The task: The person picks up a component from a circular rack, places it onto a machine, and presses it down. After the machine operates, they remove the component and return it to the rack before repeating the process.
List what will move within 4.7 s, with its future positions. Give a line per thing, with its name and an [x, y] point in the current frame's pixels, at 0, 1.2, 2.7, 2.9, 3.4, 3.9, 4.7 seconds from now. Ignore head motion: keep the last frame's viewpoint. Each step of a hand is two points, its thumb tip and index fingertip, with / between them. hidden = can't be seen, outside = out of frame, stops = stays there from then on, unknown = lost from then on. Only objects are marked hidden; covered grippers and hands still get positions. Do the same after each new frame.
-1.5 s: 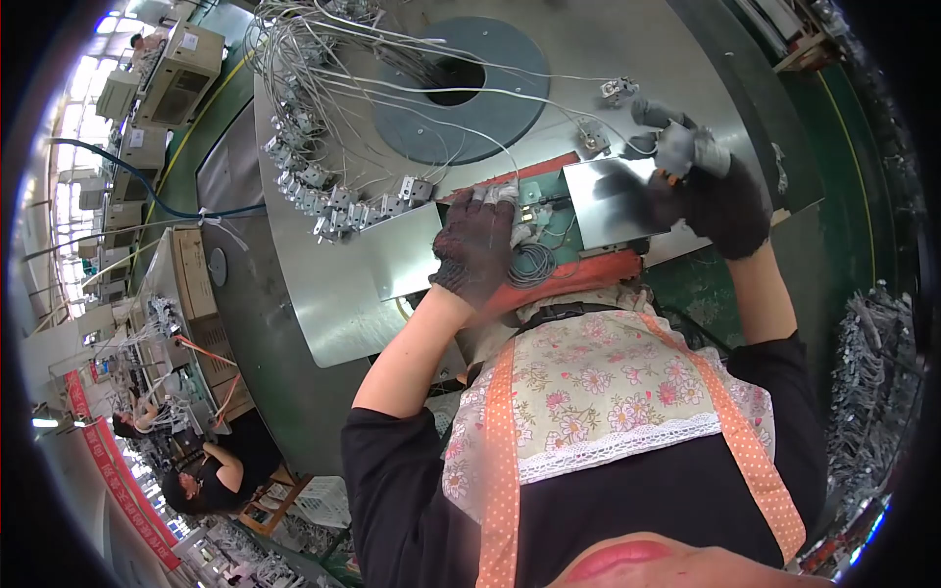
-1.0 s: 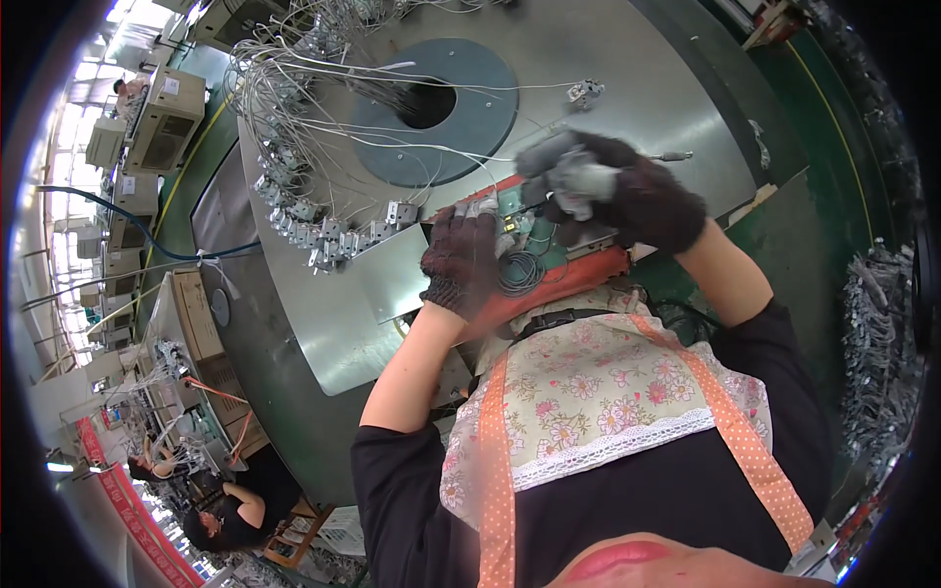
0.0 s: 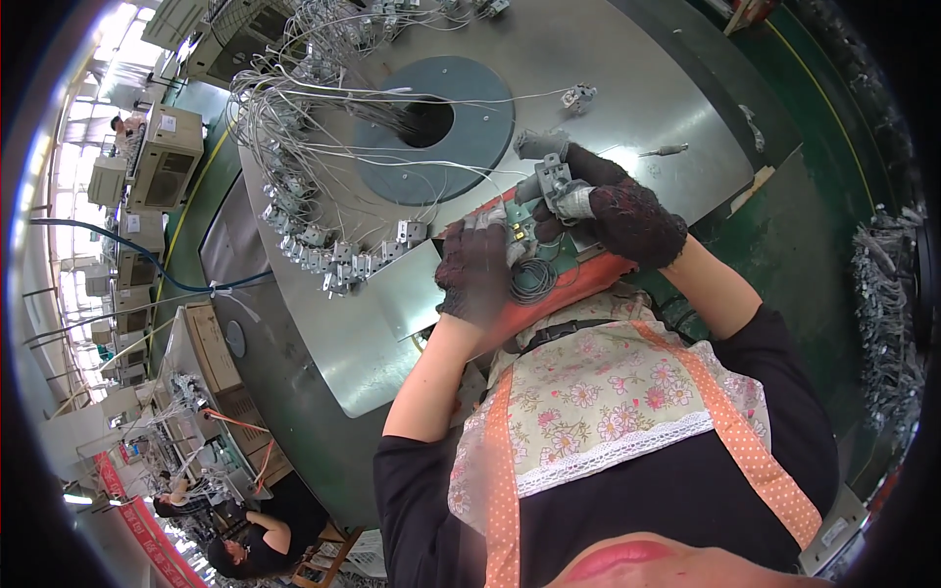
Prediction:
metal thermostat with capillary tube: [510, 234] hidden [407, 234] stops
metal thermostat with capillary tube: [554, 178] [499, 242] hidden hidden [513, 234] stops
metal thermostat with capillary tube: [578, 98] [578, 98] [578, 98] [578, 98] [646, 112] [680, 130] [699, 206]
left hand: [519, 246]/[500, 213] [436, 218]/[427, 215] [519, 218]/[508, 210] [518, 221]/[505, 214] [512, 249]/[496, 217] [518, 248]/[494, 212] [519, 246]/[494, 212]
right hand: [573, 206]/[526, 153] [522, 242]/[507, 232] [585, 79]/[566, 57] [585, 93]/[566, 69] [645, 89]/[619, 93] [676, 125]/[674, 90] [709, 163]/[688, 181]

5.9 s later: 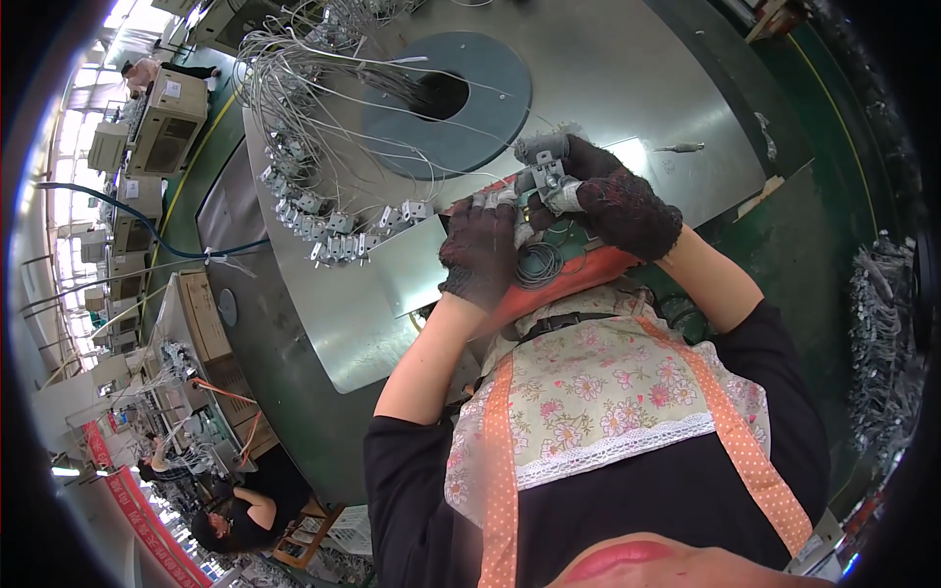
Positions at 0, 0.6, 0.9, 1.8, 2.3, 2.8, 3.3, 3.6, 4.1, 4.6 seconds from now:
metal thermostat with capillary tube: [522, 219] [522, 209] [497, 208] [414, 208] stops
metal thermostat with capillary tube: [548, 176] [579, 152] [519, 218] stops
metal thermostat with capillary tube: [572, 138] [572, 138] [572, 138] [572, 138] [563, 136] [651, 90] [721, 126] [647, 138] [568, 138] [568, 146]
left hand: [523, 225]/[507, 202] [540, 219]/[518, 185] [481, 191]/[472, 176] [516, 230]/[512, 211] [519, 216]/[506, 207] [511, 230]/[508, 206] [509, 227]/[503, 198] [517, 230]/[500, 199] [527, 233]/[507, 197] [528, 230]/[509, 193]
right hand: [566, 200]/[524, 152] [620, 163]/[582, 141] [543, 228]/[527, 204] [525, 240]/[497, 181] [577, 146]/[564, 127] [660, 93]/[637, 52] [768, 127]/[700, 90] [665, 128]/[617, 108] [593, 159]/[540, 113] [586, 169]/[541, 121]

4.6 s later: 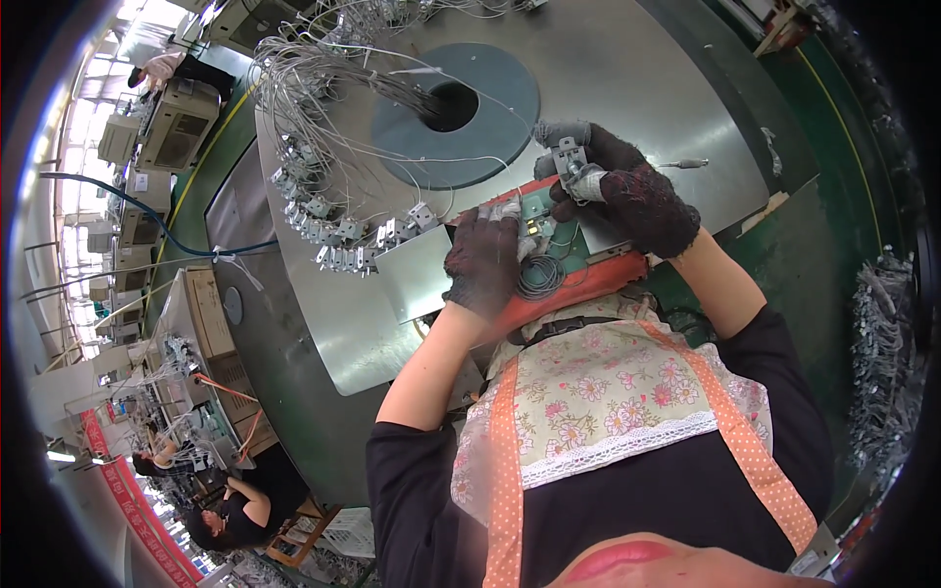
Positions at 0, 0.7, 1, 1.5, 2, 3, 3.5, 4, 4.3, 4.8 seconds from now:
metal thermostat with capillary tube: [523, 229] [526, 225] [503, 216] [465, 202] [428, 189] stops
metal thermostat with capillary tube: [570, 162] [656, 150] [524, 233] [510, 227] [507, 225] [502, 222] [513, 221] [501, 226] [502, 230] [503, 236]
left hand: [532, 241]/[514, 204] [536, 236]/[524, 205] [460, 183]/[453, 164] [466, 199]/[459, 177] [526, 245]/[518, 220] [510, 260]/[492, 217] [514, 250]/[501, 211] [510, 247]/[498, 211] [512, 249]/[510, 223] [497, 232]/[452, 182]
right hand: [588, 185]/[546, 136] [665, 159]/[618, 139] [549, 238]/[526, 215] [538, 238]/[517, 216] [518, 265]/[499, 202] [544, 189]/[529, 157] [541, 190]/[526, 162] [546, 210]/[525, 180] [530, 234]/[503, 214] [530, 233]/[511, 219]

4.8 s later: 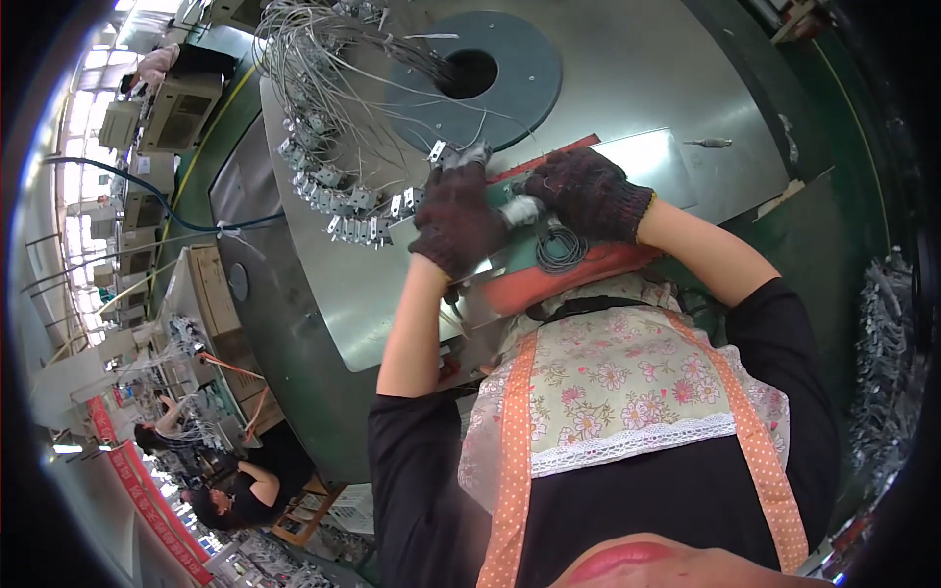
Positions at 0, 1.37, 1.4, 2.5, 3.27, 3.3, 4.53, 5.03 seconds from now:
metal thermostat with capillary tube: [529, 207] [545, 198] [544, 200] [542, 194] [529, 200] [529, 199] [568, 196] hidden
left hand: [522, 203]/[474, 149] [531, 123]/[516, 133] [532, 120]/[518, 129] [506, 183]/[493, 162] [542, 221]/[523, 177] [541, 221]/[523, 176] [565, 207]/[563, 190] [571, 187]/[560, 173]
right hand: [556, 205]/[536, 190] [561, 199]/[536, 179] [558, 197]/[533, 174] [559, 209]/[544, 183] [578, 145]/[563, 109] [577, 145]/[563, 112] [584, 110]/[578, 90] [448, 9]/outside

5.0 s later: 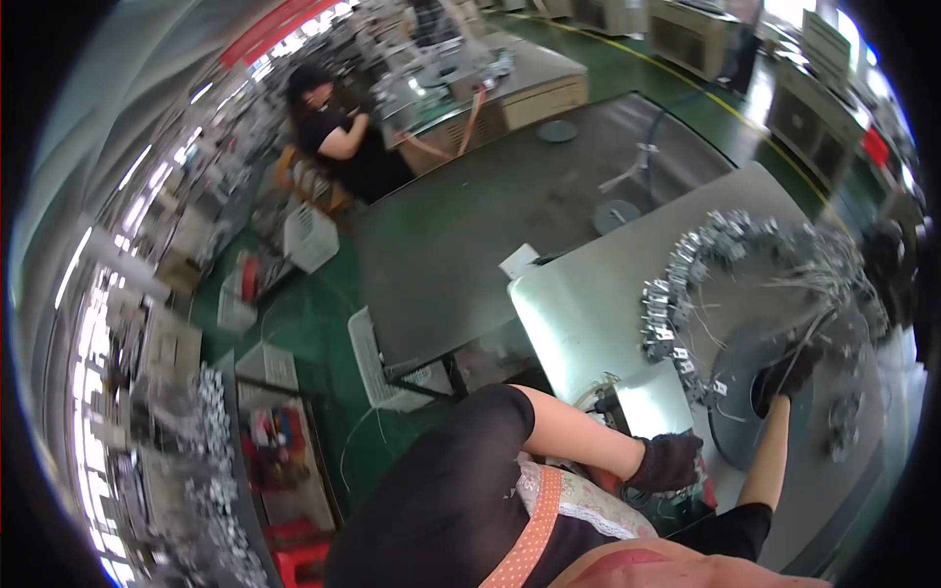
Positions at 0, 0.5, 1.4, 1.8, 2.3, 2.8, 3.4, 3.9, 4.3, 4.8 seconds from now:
metal thermostat with capillary tube: hidden hidden hidden hidden [733, 495] [758, 539] [735, 586] [734, 546] [721, 535] [730, 556]
left hand: [672, 472]/[683, 463] [639, 483]/[661, 454] [689, 390]/[689, 372] [669, 354]/[672, 339] [671, 301]/[677, 293] [678, 323]/[685, 311] [672, 336]/[676, 323] [681, 364]/[688, 352] [684, 373]/[683, 360] [680, 367]/[678, 357]
right hand: [797, 340]/[812, 335] [727, 300]/[728, 299] [818, 409]/[828, 398] [828, 396]/[832, 384] [732, 501]/[735, 491] [743, 545]/[769, 543] [717, 585]/[733, 578] [705, 558]/[740, 544] [732, 542]/[734, 514] [729, 574]/[735, 542]

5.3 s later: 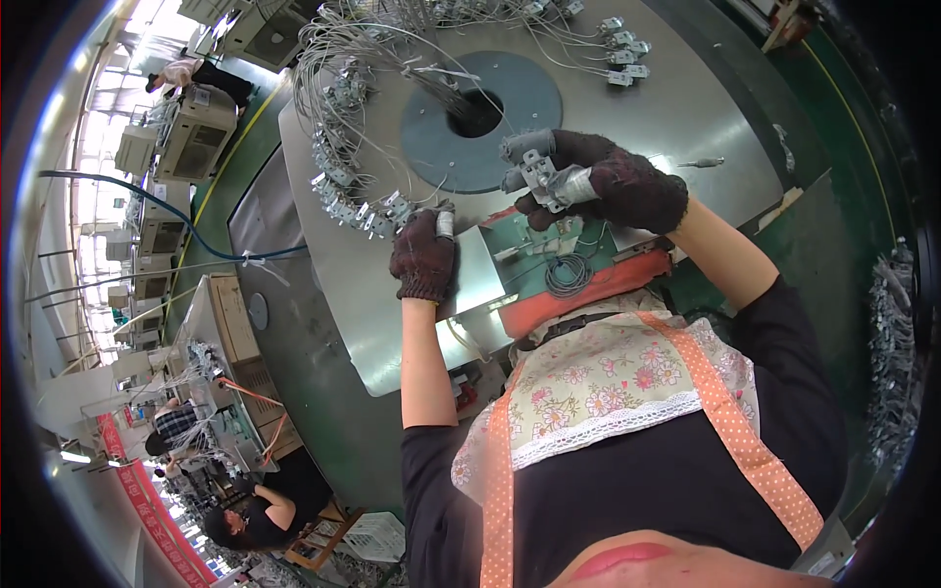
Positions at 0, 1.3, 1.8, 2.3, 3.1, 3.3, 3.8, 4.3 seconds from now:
metal thermostat with capillary tube: [543, 179] [538, 232] [533, 229] [545, 235] [536, 231] [534, 232] [548, 227] hidden
left hand: [447, 213]/[438, 219] [454, 210]/[444, 215] [496, 225]/[482, 212] [549, 249]/[540, 218] [547, 249]/[528, 210] [546, 251]/[527, 211] [542, 246]/[538, 226] [556, 226]/[547, 209]
right hand: [578, 176]/[511, 153] [562, 234]/[547, 225] [557, 238]/[526, 202] [567, 241]/[528, 206] [567, 184]/[551, 156] [563, 191]/[545, 160] [577, 172]/[561, 154] [463, 84]/[454, 65]

